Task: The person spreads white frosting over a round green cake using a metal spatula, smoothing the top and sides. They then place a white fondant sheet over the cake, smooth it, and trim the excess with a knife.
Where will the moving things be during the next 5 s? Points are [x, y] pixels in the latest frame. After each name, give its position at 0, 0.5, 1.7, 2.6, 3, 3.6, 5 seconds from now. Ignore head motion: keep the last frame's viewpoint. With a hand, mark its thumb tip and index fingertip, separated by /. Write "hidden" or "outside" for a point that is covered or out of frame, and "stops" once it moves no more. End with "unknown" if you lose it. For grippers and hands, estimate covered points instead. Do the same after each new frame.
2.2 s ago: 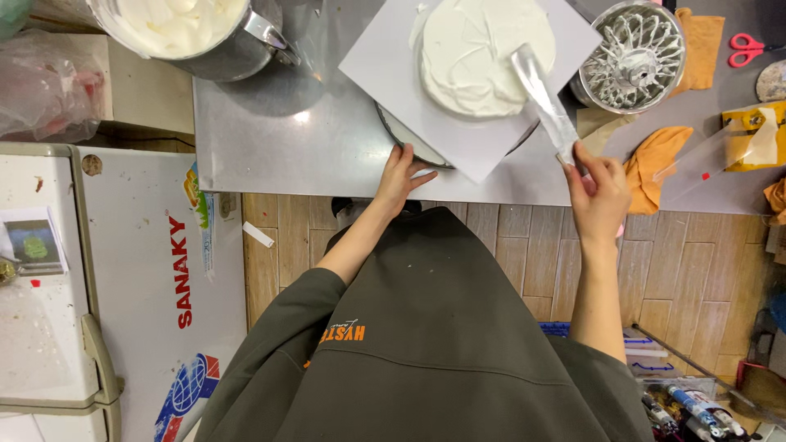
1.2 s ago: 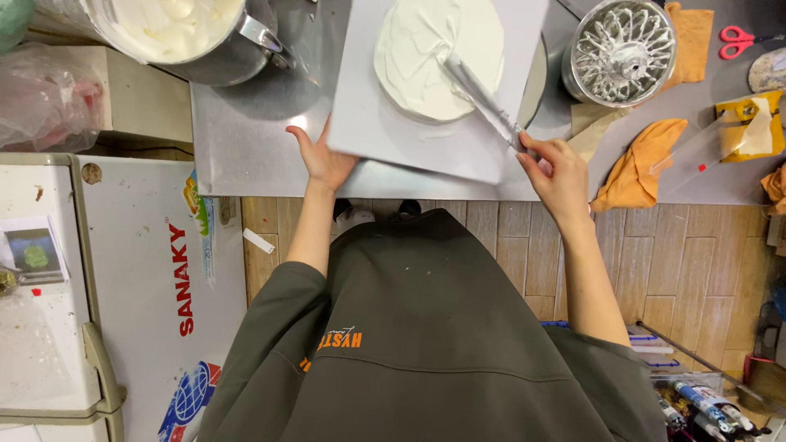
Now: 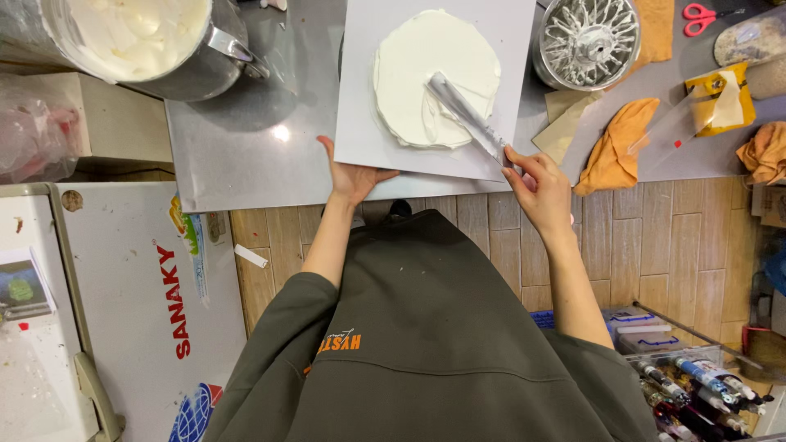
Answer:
metal icing spatula with pink handle: [483, 133] [475, 140] [517, 113] [482, 141] [481, 142] [454, 145] [439, 166]
white frosted cake on square board: [436, 80] [429, 90] [425, 74] [423, 92] [420, 81] [398, 89] [421, 83]
left hand: [321, 137]/[372, 123] [343, 154]/[369, 141] [344, 154]/[370, 153] [293, 168]/[347, 148] [290, 165]/[346, 145] [283, 160]/[336, 139] [280, 167]/[334, 141]
right hand: [502, 171]/[507, 148] [505, 176]/[508, 154] [536, 156]/[543, 133] [515, 176]/[516, 158] [509, 170]/[510, 151] [486, 177]/[483, 156] [483, 188]/[477, 169]

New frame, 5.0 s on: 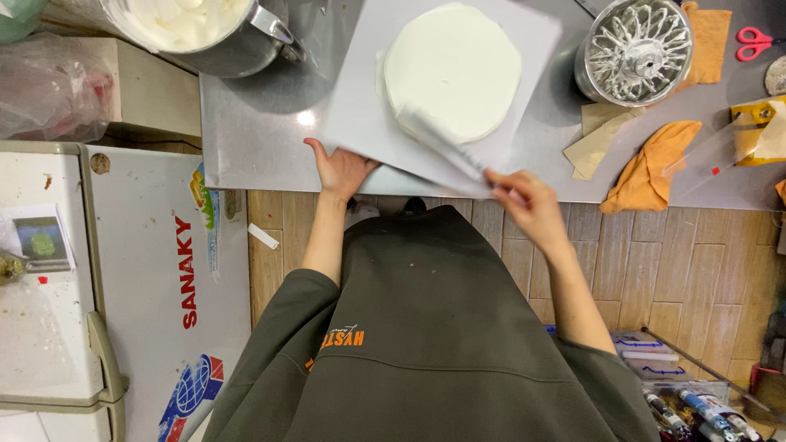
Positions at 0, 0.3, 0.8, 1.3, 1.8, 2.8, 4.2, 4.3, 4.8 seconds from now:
metal icing spatula with pink handle: [459, 157] [520, 91] [331, 124] [151, 42] outside outside [292, 33] [288, 54] [266, 86]
white frosted cake on square board: [451, 74] [449, 67] [433, 66] [433, 66] [433, 66] [433, 66] [433, 66] [428, 75] [415, 74]
left hand: [301, 142]/[356, 123] [342, 152]/[404, 146] [302, 163]/[367, 152] [190, 168]/[258, 155] [177, 155]/[241, 154] [165, 159]/[224, 152] [278, 120]/[345, 132] [274, 113]/[344, 127] [232, 82]/[309, 85]
right hand: [501, 185]/[498, 165] [538, 139]/[541, 118] [379, 171]/[365, 143] [206, 91]/[170, 62] [221, 54]/[212, 40] outside [323, 20]/[325, 23] [322, 39]/[323, 41] [294, 68]/[293, 72]

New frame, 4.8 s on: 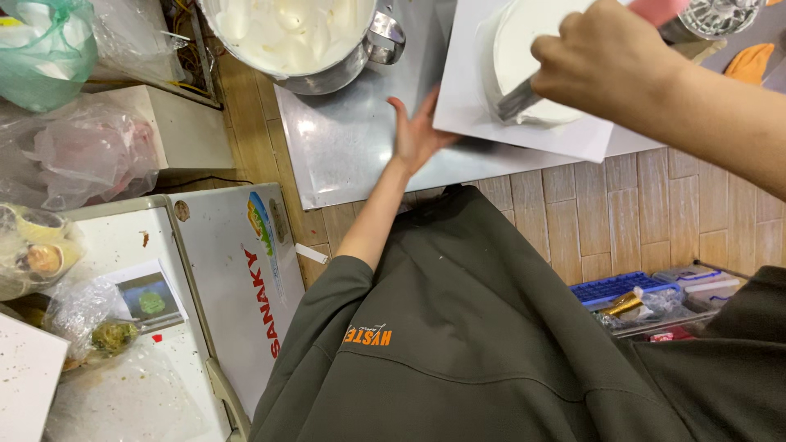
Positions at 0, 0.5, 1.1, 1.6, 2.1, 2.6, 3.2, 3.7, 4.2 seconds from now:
metal icing spatula with pink handle: [527, 93] [507, 63] [530, 51] [514, 59] [514, 35] [507, 53] [521, 50] [539, 78] [515, 43]
white frosted cake on square board: [547, 59] [549, 67] [544, 51] [542, 56] [551, 56] [541, 48] [544, 40] stops
left hand: [388, 100]/[445, 90] [398, 116]/[455, 102] [477, 136]/[483, 126] [472, 133]/[474, 121] [491, 145]/[490, 128] [429, 107]/[460, 107] [395, 124]/[452, 107] [401, 123]/[451, 101] [423, 120]/[472, 111]
right hand: [574, 70]/[578, 74] [557, 48]/[563, 51] [601, 30]/[602, 41] [566, 50]/[573, 52] [571, 26]/[573, 27] [565, 33]/[572, 41] [580, 23]/[585, 30] [588, 54]/[595, 55] [582, 2]/[596, 8]

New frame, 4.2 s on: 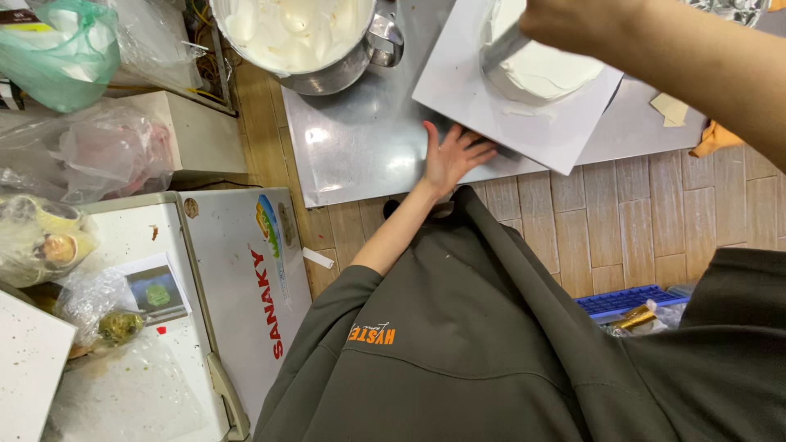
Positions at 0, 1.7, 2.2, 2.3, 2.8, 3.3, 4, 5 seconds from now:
metal icing spatula with pink handle: [510, 43] hidden [503, 36] [501, 30] [516, 55] [509, 63] [514, 78] [523, 83]
white frosted cake on square board: [547, 47] [557, 69] [546, 52] [546, 49] [550, 51] [542, 38] [527, 42] [523, 43]
left hand: [422, 121]/[472, 115] [496, 147]/[498, 136] [457, 107]/[455, 110] [453, 98]/[451, 100] [478, 127]/[457, 115] [425, 83]/[445, 80] [380, 80]/[432, 70] [388, 93]/[440, 90]

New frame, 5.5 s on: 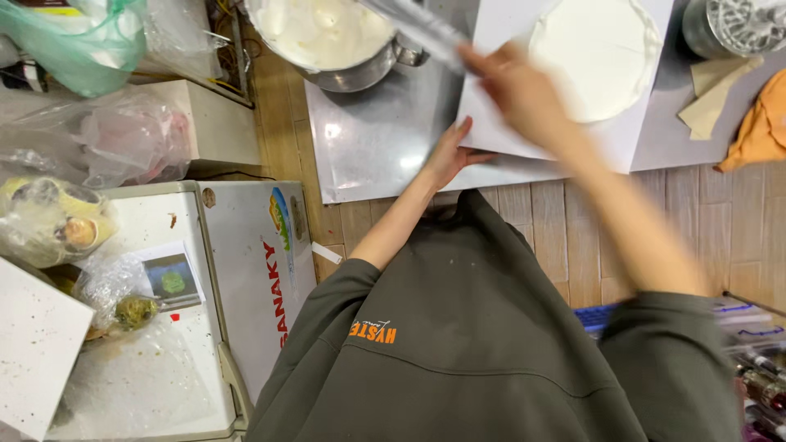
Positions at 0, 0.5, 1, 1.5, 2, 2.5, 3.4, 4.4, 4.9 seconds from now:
metal icing spatula with pink handle: [435, 34] [596, 101] [655, 77] [501, 48] [462, 62] [695, 64] [674, 82] [724, 44] [720, 32]
white frosted cake on square board: [593, 56] [590, 48] [607, 40] [611, 44] [611, 44] [614, 41] [670, 58] [700, 61] [689, 48]
round metal cake turntable: hidden hidden [582, 85] [577, 87] [577, 87] [568, 71] [626, 68] hidden hidden
left hand: [460, 115]/[481, 112] [467, 115]/[461, 99] [500, 123]/[478, 96] [495, 127]/[476, 103] [483, 135]/[466, 111] [464, 102]/[473, 101] [467, 123]/[496, 106] [489, 161]/[512, 122] [505, 165]/[528, 139]
right hand: [486, 81]/[461, 47] [587, 184]/[600, 150] [634, 144]/[650, 114] [527, 111]/[526, 72] [489, 112]/[480, 86] [683, 127]/[696, 98] [690, 142]/[687, 119] [744, 95]/[738, 70] [736, 86]/[732, 60]

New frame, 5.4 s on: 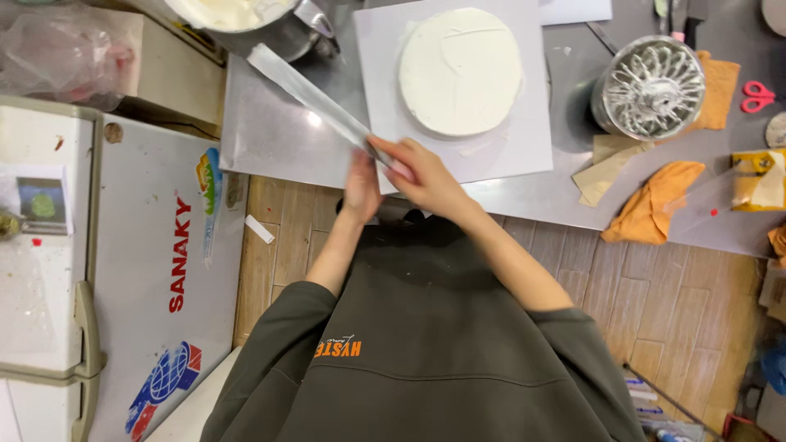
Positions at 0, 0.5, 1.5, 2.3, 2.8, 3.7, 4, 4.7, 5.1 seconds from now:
metal icing spatula with pink handle: [341, 123] [277, 40] [361, 178] [545, 177] [550, 188] [525, 190] [479, 219] [294, 81] [391, 160]
white frosted cake on square board: [459, 72] [426, 62] [440, 52] [477, 82] [487, 91] [476, 75] [471, 82] [440, 73] [440, 73]
left hand: [349, 152]/[379, 140] [330, 155]/[355, 150] [336, 138]/[358, 143] [378, 146]/[424, 148] [362, 137]/[417, 134] [333, 143]/[384, 124] [326, 143]/[381, 126] [296, 166]/[353, 155] [327, 123]/[363, 126]
right hand: [391, 170]/[375, 131] [305, 96]/[289, 62] [382, 205]/[385, 219] [560, 204]/[561, 206] [567, 218]/[568, 218] [539, 220]/[541, 216] [502, 240]/[497, 234] [328, 137]/[312, 103] [398, 211]/[406, 185]

